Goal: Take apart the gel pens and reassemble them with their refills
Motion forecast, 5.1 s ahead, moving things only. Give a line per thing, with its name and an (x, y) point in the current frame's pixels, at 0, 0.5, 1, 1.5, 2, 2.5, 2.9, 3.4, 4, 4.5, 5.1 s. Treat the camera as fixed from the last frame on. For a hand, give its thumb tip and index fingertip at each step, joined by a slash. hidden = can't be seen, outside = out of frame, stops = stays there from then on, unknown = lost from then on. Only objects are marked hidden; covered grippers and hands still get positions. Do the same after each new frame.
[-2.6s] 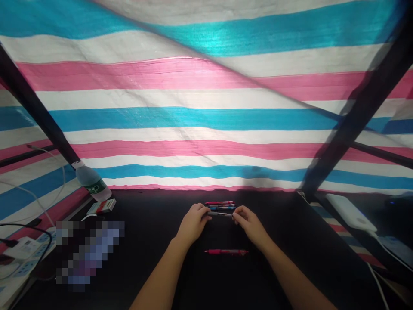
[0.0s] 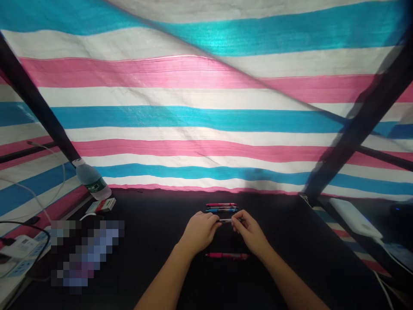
black gel pen: (225, 220) (226, 217) (213, 213) (211, 230) (214, 232) (213, 220) (214, 218) (210, 212) (213, 216) (214, 217) (219, 218)
left hand: (221, 224)/(220, 224) (221, 222)/(222, 222) (215, 208)/(218, 216) (216, 208)/(220, 215) (224, 219)/(227, 220) (225, 217)/(226, 218) (224, 216)/(224, 217) (218, 208)/(221, 216) (224, 213)/(222, 217) stops
right hand: (233, 218)/(234, 223) (238, 213)/(236, 215) (242, 211)/(241, 210) (240, 211)/(240, 214) (236, 215)/(236, 214) (243, 211)/(241, 213) (233, 216)/(233, 220) (241, 211)/(240, 216) (235, 215)/(237, 223) (237, 214)/(231, 217) (242, 211)/(237, 214)

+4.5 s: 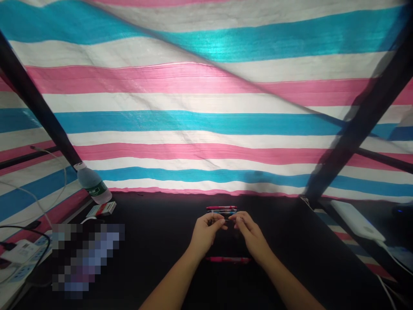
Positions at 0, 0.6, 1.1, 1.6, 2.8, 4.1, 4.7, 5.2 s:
black gel pen: (214, 220) (219, 221) (217, 221) (218, 217) (225, 221) (224, 224) (204, 220) (216, 215)
left hand: (226, 218)/(224, 220) (225, 217)/(223, 220) (222, 219)/(226, 215) (224, 220)/(224, 214) (229, 227)/(229, 226) (222, 217)/(222, 218) (210, 208)/(211, 206) (214, 210)/(216, 211)
right hand: (237, 217)/(231, 220) (242, 214)/(238, 217) (229, 228)/(227, 228) (240, 215)/(243, 229) (225, 235)/(226, 243) (230, 232)/(233, 241) (231, 228)/(228, 234) (230, 232)/(233, 242)

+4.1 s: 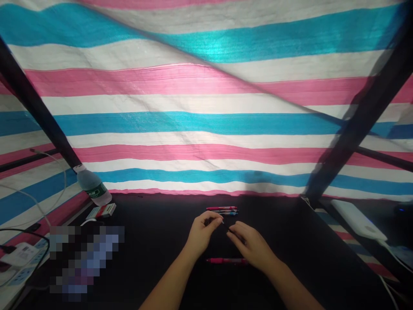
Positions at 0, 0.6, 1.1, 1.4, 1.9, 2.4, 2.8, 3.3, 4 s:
black gel pen: (224, 225) (204, 221) (216, 216) (217, 216) (217, 217) (221, 218) (221, 217) (216, 218) (216, 221)
left hand: (221, 218)/(222, 219) (210, 209)/(211, 206) (214, 211)/(216, 212) (216, 212)/(219, 214) (218, 213)/(220, 214) (221, 215)/(222, 218) (215, 210)/(217, 212) (216, 217)/(219, 210) (208, 219)/(216, 209)
right hand: (230, 233)/(233, 242) (230, 229)/(228, 235) (230, 232)/(233, 243) (230, 232)/(232, 243) (230, 232)/(230, 240) (232, 232)/(228, 224) (232, 228)/(228, 219) (235, 222)/(232, 223) (233, 224)/(232, 228)

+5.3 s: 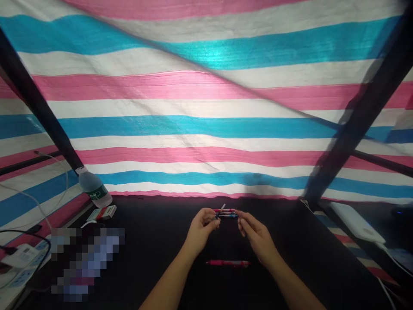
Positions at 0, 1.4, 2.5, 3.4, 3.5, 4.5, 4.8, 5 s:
black gel pen: (218, 214) (224, 224) (225, 225) (225, 225) (225, 226) (248, 215) (257, 223) (256, 224)
left hand: (220, 222)/(218, 214) (224, 225)/(223, 219) (226, 226)/(224, 221) (225, 224)/(225, 221) (225, 224)/(224, 220) (227, 230)/(225, 219) (222, 226)/(221, 219) (222, 227)/(221, 219)
right hand: (241, 219)/(236, 214) (233, 225)/(228, 229) (233, 225)/(229, 230) (231, 229)/(229, 238) (231, 228)/(228, 238) (260, 212)/(259, 212) (276, 211)/(277, 222) (275, 212)/(277, 225)

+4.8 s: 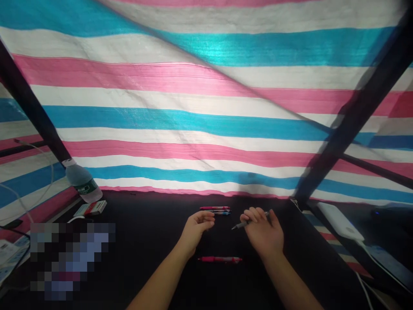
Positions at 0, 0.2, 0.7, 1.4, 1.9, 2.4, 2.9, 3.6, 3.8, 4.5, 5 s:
black gel pen: (249, 221) (248, 222) (248, 223) (225, 230) (216, 246) (216, 251) (217, 252) stops
blue gel pen: (218, 213) (218, 213) (218, 213) (218, 213) (218, 213) (218, 213) (218, 213) (218, 213) (216, 213) (216, 218) (220, 224)
left hand: (215, 224)/(214, 216) (215, 224)/(214, 216) (215, 224)/(214, 217) (219, 237)/(219, 237) (219, 261)/(216, 248) (219, 263)/(215, 253) (218, 264)/(215, 255) (205, 220)/(208, 217) (201, 218)/(204, 214) (204, 219)/(206, 219) (211, 223)/(213, 223)
right hand: (268, 210)/(268, 220) (267, 210)/(268, 223) (266, 211)/(268, 224) (234, 219)/(229, 225) (220, 247)/(221, 250) (221, 251)/(223, 253) (221, 247)/(222, 251) (226, 227)/(224, 234) (225, 227)/(223, 234) (227, 223)/(224, 216) (228, 221)/(233, 236)

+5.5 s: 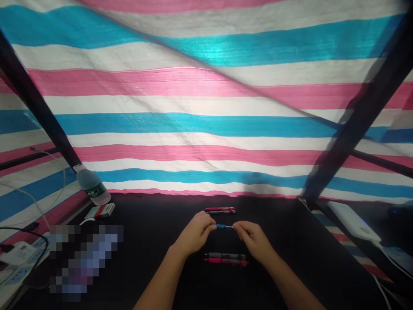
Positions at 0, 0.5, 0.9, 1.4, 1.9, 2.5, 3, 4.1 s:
blue gel pen: (223, 226) (223, 229) (223, 225) (221, 226) (223, 227) (224, 227) (213, 216) (210, 224)
left hand: (217, 225)/(217, 231) (216, 224)/(213, 237) (217, 224)/(217, 230) (220, 230)/(220, 224) (220, 228)/(221, 227) (221, 230)/(224, 227) (213, 215)/(216, 219) (226, 223)/(225, 224)
right hand: (234, 224)/(240, 240) (235, 225)/(238, 239) (234, 224)/(232, 232) (233, 226)/(230, 228) (232, 227)/(228, 228) (232, 227)/(228, 227) (238, 217)/(235, 218) (247, 214)/(243, 218)

